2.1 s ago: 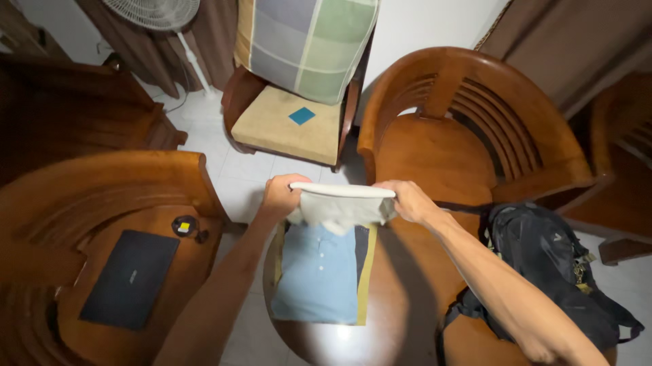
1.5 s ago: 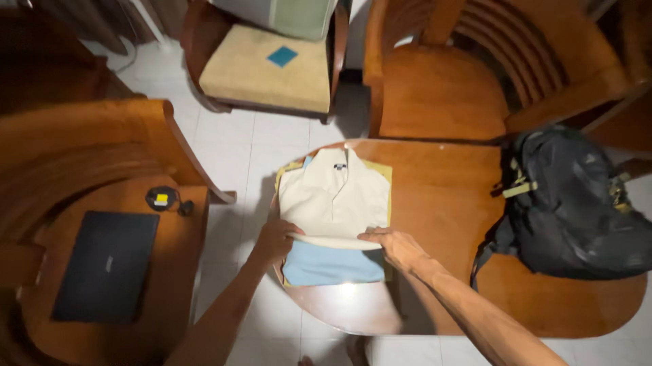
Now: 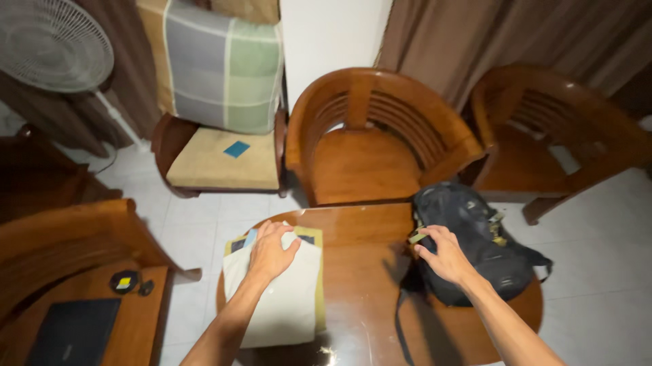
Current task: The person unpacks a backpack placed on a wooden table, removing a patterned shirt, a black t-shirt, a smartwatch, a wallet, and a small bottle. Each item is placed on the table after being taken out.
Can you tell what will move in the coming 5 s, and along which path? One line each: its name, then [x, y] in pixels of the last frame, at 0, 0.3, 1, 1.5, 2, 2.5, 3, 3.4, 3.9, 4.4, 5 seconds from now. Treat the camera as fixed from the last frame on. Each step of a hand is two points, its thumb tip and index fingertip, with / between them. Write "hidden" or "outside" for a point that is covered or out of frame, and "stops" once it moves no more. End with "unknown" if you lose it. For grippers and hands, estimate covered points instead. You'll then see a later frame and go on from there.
black backpack: [474, 239] [474, 239] [474, 239] [474, 239] [458, 249] [489, 258] [544, 295] [553, 304] [531, 296] [535, 330] [517, 326]
patterned polo shirt with brown collar: hidden hidden hidden hidden hidden hidden hidden hidden outside outside [587, 323]
left hand: [298, 241]/[291, 229] [349, 217]/[342, 196] [408, 202]/[400, 185] [413, 202]/[402, 204] [409, 212]/[405, 225] [428, 215]/[427, 222] [497, 259]/[489, 255] [535, 299]/[499, 263] [540, 342]/[503, 316] [539, 339]/[511, 300] [523, 297]/[507, 311]
right hand: [418, 249]/[421, 231] [482, 252]/[489, 227] [536, 242]/[540, 225] [497, 220]/[496, 207] [468, 216]/[468, 212] [506, 225]/[507, 211] [568, 259]/[569, 248] [588, 285]/[592, 263] [591, 341]/[571, 314] [549, 321]/[529, 302] [513, 319]/[507, 316]

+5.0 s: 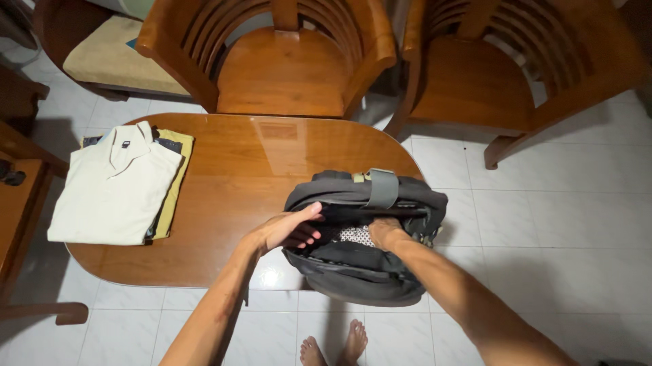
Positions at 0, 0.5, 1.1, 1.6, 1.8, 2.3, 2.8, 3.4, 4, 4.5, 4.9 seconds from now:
black backpack: [362, 242] [359, 236] [356, 220] [346, 192] [339, 188] [339, 196] [356, 168] stops
patterned polo shirt with brown collar: [354, 235] [358, 260] [436, 180] [399, 96] [380, 74] [373, 29] [397, 47] [379, 162] [237, 173] [175, 149] [158, 137]
left hand: [315, 204]/[322, 221] [314, 187]/[303, 220] [302, 163]/[301, 161] [306, 129]/[299, 127] [298, 124]/[304, 126] [294, 131]/[288, 138] [361, 101]/[359, 85] [360, 154]/[347, 112] [266, 141]/[266, 143] [196, 146]/[189, 110] [190, 128]/[207, 127]
right hand: [377, 236]/[376, 234] [392, 240]/[384, 207] [446, 189]/[446, 139] [404, 140]/[402, 125] [390, 129]/[391, 117] [409, 95]/[408, 84] [408, 106]/[392, 102] [393, 133]/[378, 119] [335, 124]/[326, 108] [253, 117]/[254, 117] [247, 125]/[244, 111]

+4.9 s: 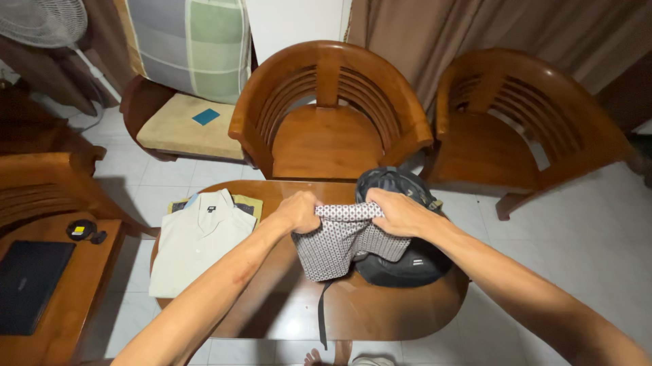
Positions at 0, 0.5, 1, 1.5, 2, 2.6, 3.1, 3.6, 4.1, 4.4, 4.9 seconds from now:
patterned polo shirt with brown collar: [341, 236] [309, 232] [238, 244] [204, 229] [190, 191] [195, 240] [209, 246] [198, 249] stops
left hand: [314, 216]/[323, 213] [289, 214]/[281, 207] [197, 244]/[201, 223] [158, 212]/[168, 204] [130, 210]/[148, 201] [137, 278]/[147, 271] [153, 289]/[151, 297] [144, 262]/[134, 246] [145, 265]/[141, 247] [167, 249]/[165, 233] [280, 228]/[275, 210]
right hand: [374, 217]/[371, 206] [337, 202]/[336, 199] [260, 232]/[264, 216] [217, 214]/[222, 212] [216, 210]/[197, 200] [213, 285]/[206, 276] [224, 283]/[234, 280] [188, 261]/[206, 239] [227, 268]/[248, 246] [274, 266]/[289, 245] [388, 249]/[400, 227]

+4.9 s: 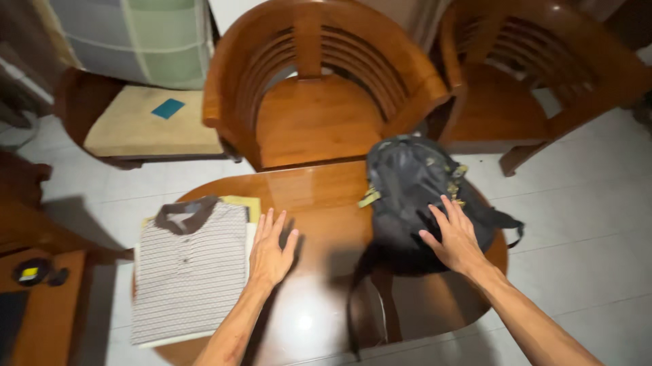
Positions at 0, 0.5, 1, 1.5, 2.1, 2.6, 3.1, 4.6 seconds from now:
black backpack: [423, 203] [423, 203] [426, 218] [423, 219] [459, 217] [488, 232] [506, 256] [476, 261]
left hand: [295, 234]/[283, 212] [357, 193]/[350, 183] [337, 168]/[345, 180] [394, 184]/[380, 176] [427, 200]/[406, 180] [449, 191]/[439, 183] [521, 258]/[502, 229] [485, 224]/[470, 242]
right hand: [424, 235]/[432, 206] [478, 208]/[485, 187] [463, 176]/[467, 171] [441, 172]/[450, 170] [510, 178]/[499, 167] [548, 189]/[554, 167] [539, 264]/[524, 237] [468, 255]/[453, 243]

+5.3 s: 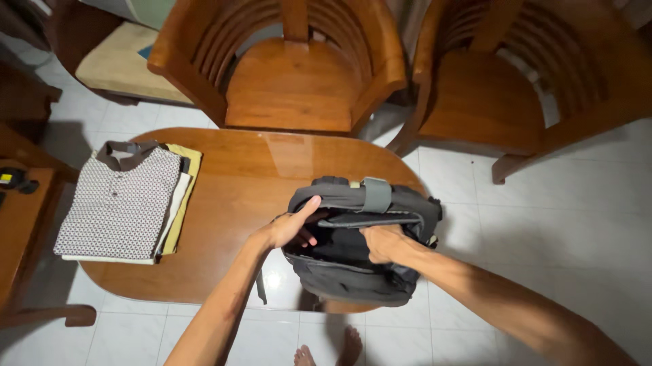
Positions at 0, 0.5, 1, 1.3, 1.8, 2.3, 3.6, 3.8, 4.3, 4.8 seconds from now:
black backpack: [359, 244] [363, 248] [358, 221] [352, 198] [342, 183] [344, 183] [355, 172] stops
black t-shirt with white print: [346, 245] [420, 236] [417, 190] [404, 167] [386, 147] [390, 114] [362, 201] [327, 186] [237, 181] [240, 175]
left hand: [314, 199]/[325, 216] [312, 203]/[288, 183] [295, 167]/[305, 171] [298, 141]/[302, 148] [308, 139]/[304, 136] [315, 160]/[309, 156] [325, 204]/[318, 167] [290, 185]/[291, 167] [220, 162]/[220, 159] [205, 169]/[211, 163]
right hand: [376, 252]/[365, 231] [480, 250]/[457, 224] [437, 201]/[423, 184] [408, 170]/[403, 158] [384, 146]/[383, 144] [401, 114]/[403, 100] [368, 171]/[357, 171] [332, 194]/[332, 171] [258, 156]/[256, 152] [254, 161]/[257, 152]

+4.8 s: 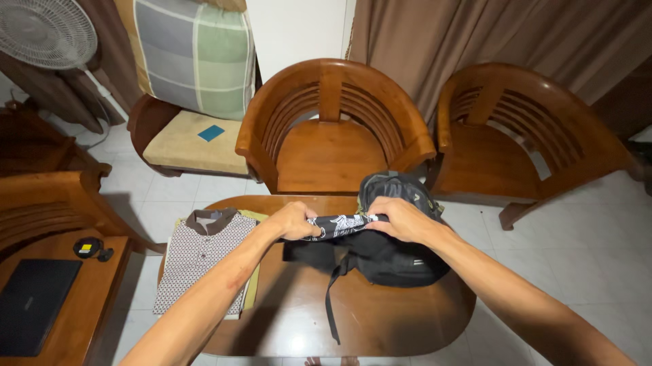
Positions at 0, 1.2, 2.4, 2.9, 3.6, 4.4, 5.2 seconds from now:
black t-shirt with white print: [336, 238] [279, 255] [208, 226] [202, 253] [209, 267] stops
left hand: [317, 234]/[316, 229] [251, 251]/[236, 230] [137, 208]/[150, 204] [138, 289]/[147, 282] [129, 310]/[132, 294] [245, 260]/[245, 233] [340, 226]/[335, 213]
right hand: [370, 226]/[370, 219] [303, 234]/[304, 217] [223, 206]/[218, 199] [217, 284]/[201, 278] [244, 298]/[238, 282] [397, 272]/[402, 247] [472, 256]/[474, 234]

